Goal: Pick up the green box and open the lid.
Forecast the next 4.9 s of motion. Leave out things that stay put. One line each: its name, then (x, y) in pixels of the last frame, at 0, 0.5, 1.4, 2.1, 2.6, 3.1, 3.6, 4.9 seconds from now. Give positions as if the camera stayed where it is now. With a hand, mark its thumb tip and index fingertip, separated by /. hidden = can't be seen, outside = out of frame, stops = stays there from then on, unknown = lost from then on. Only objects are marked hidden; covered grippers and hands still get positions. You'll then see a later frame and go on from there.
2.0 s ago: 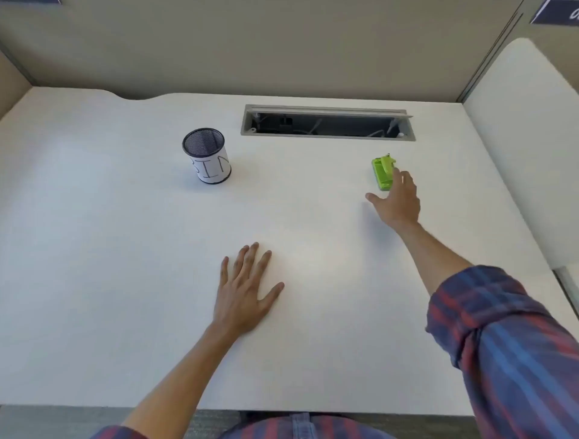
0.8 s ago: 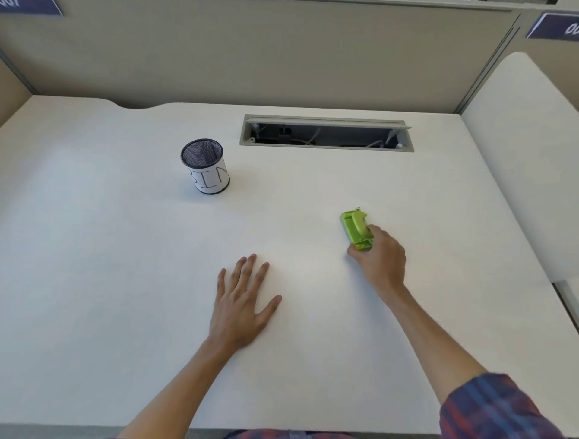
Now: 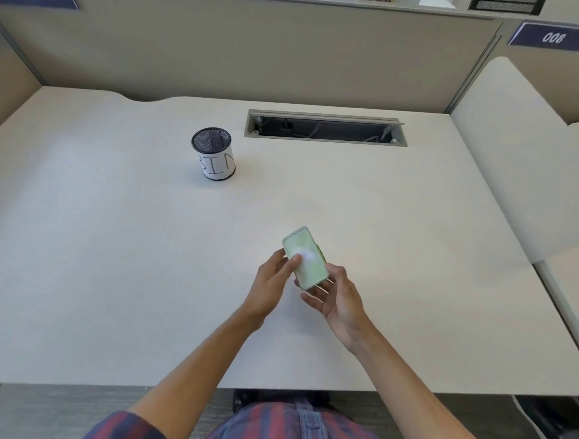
green box (hole punch): (306, 259) (301, 259) (292, 259) (296, 266) (291, 270) (291, 274) (297, 284) (295, 281)
clear plastic lid: (305, 258) (301, 259) (293, 259) (296, 265) (292, 272) (293, 272) (306, 257) (310, 248)
left hand: (298, 256)/(303, 254) (301, 246)/(307, 249) (282, 236)/(300, 244) (283, 238)/(305, 263) (273, 237)/(306, 262) (270, 238)/(312, 260) (278, 242)/(318, 268) (284, 242)/(318, 263)
right hand: (323, 265)/(306, 264) (323, 259)/(292, 270) (294, 287)/(296, 278) (290, 291)/(295, 286) (295, 301)/(301, 287) (313, 295)/(307, 285) (332, 255)/(331, 248) (342, 248)/(339, 245)

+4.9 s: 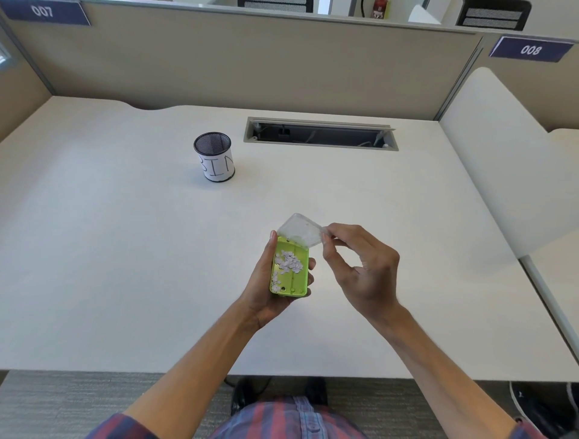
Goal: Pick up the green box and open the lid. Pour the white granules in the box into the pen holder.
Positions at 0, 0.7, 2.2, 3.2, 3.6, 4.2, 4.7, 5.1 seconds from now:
green box (hole punch): (289, 267) (287, 268) (252, 254) (277, 237) (284, 230) (288, 208) (284, 189) (274, 170)
clear plastic lid: (301, 230) (307, 227) (328, 259) stops
left hand: (279, 231)/(311, 252) (278, 230)/(308, 248) (251, 230)/(266, 236) (259, 214)/(298, 225) (263, 208)/(303, 223) (228, 185)/(214, 178) (218, 160)/(211, 159) (223, 173)/(215, 173)
right hand: (332, 233)/(329, 230) (337, 226)/(327, 226) (351, 260)/(354, 256) (259, 263)/(287, 221) (270, 249)/(285, 220) (279, 234)/(299, 200) (275, 213)/(294, 180) (266, 192)/(287, 161)

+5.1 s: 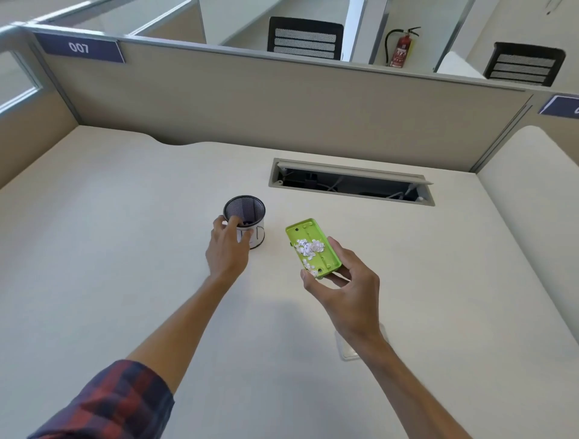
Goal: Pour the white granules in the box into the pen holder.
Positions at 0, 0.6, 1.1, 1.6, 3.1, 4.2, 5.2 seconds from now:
green box (hole punch): (313, 248) (297, 242) (252, 226) (232, 209) (237, 206) (246, 208) (261, 206)
black mesh pen holder with white label: (245, 222) (254, 247) stops
left hand: (248, 230)/(239, 228) (256, 262)/(244, 240) (219, 206)/(252, 214) (207, 183)/(231, 190) (221, 176)/(240, 185) (240, 180)/(254, 186) (264, 190)/(272, 188)
right hand: (302, 275)/(327, 237) (288, 267)/(310, 232) (248, 251)/(266, 215) (231, 238)/(240, 199) (271, 230)/(250, 208) (272, 242)/(252, 221) (276, 241)/(258, 221)

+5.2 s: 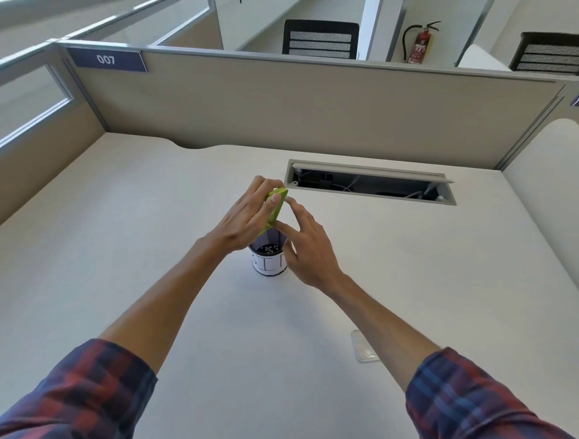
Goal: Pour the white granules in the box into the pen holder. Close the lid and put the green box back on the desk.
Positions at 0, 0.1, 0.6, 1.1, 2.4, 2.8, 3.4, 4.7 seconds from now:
green box (hole punch): (275, 206) (276, 205) (268, 207) (258, 203) (265, 210) (263, 211) (250, 208) (285, 249)
clear plastic lid: (365, 348) (365, 348) (365, 348) (365, 348) (365, 348) (365, 348) (365, 348) (355, 291)
left hand: (277, 190)/(286, 189) (277, 189)/(286, 187) (269, 186)/(280, 187) (246, 175)/(264, 181) (259, 182)/(276, 189) (260, 184)/(275, 191) (229, 182)/(246, 189) (272, 234)/(282, 234)
right hand: (290, 241)/(272, 221) (290, 243)/(270, 221) (290, 245)/(273, 223) (292, 239)/(282, 220) (283, 239)/(277, 229) (286, 240)/(286, 237) (346, 298)/(346, 282) (349, 272)/(349, 280)

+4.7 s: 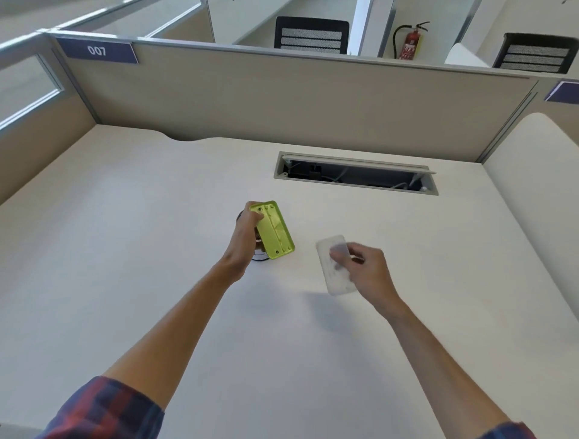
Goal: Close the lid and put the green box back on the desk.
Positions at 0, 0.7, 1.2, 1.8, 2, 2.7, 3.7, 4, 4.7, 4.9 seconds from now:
green box (hole punch): (272, 230) (292, 238) (294, 240) (300, 252) (298, 249) (293, 235) (309, 247) (305, 253) (366, 252) (382, 244)
clear plastic lid: (337, 265) (300, 235) (294, 238) (300, 252) (298, 248) (294, 235) (305, 249) hidden hidden hidden
black mesh pen holder with white label: (258, 244) (258, 244) (258, 244) (258, 244) (258, 244) (258, 244) (258, 244) (258, 244) (258, 233) (259, 232)
left hand: (260, 215)/(269, 216) (282, 228)/(293, 229) (285, 223)/(293, 228) (291, 225)/(293, 237) (288, 217)/(296, 233) (273, 206)/(282, 225) (297, 224)/(302, 222) (295, 236)/(306, 234) (271, 258)/(235, 239) (273, 252)/(244, 235)
right hand: (333, 252)/(333, 259) (288, 239)/(297, 220) (284, 244)/(295, 220) (309, 224)/(301, 225) (308, 222)/(300, 224) (291, 259)/(294, 254) (318, 241)/(311, 243) (296, 265)/(312, 238) (359, 262)/(375, 244) (377, 256)/(389, 240)

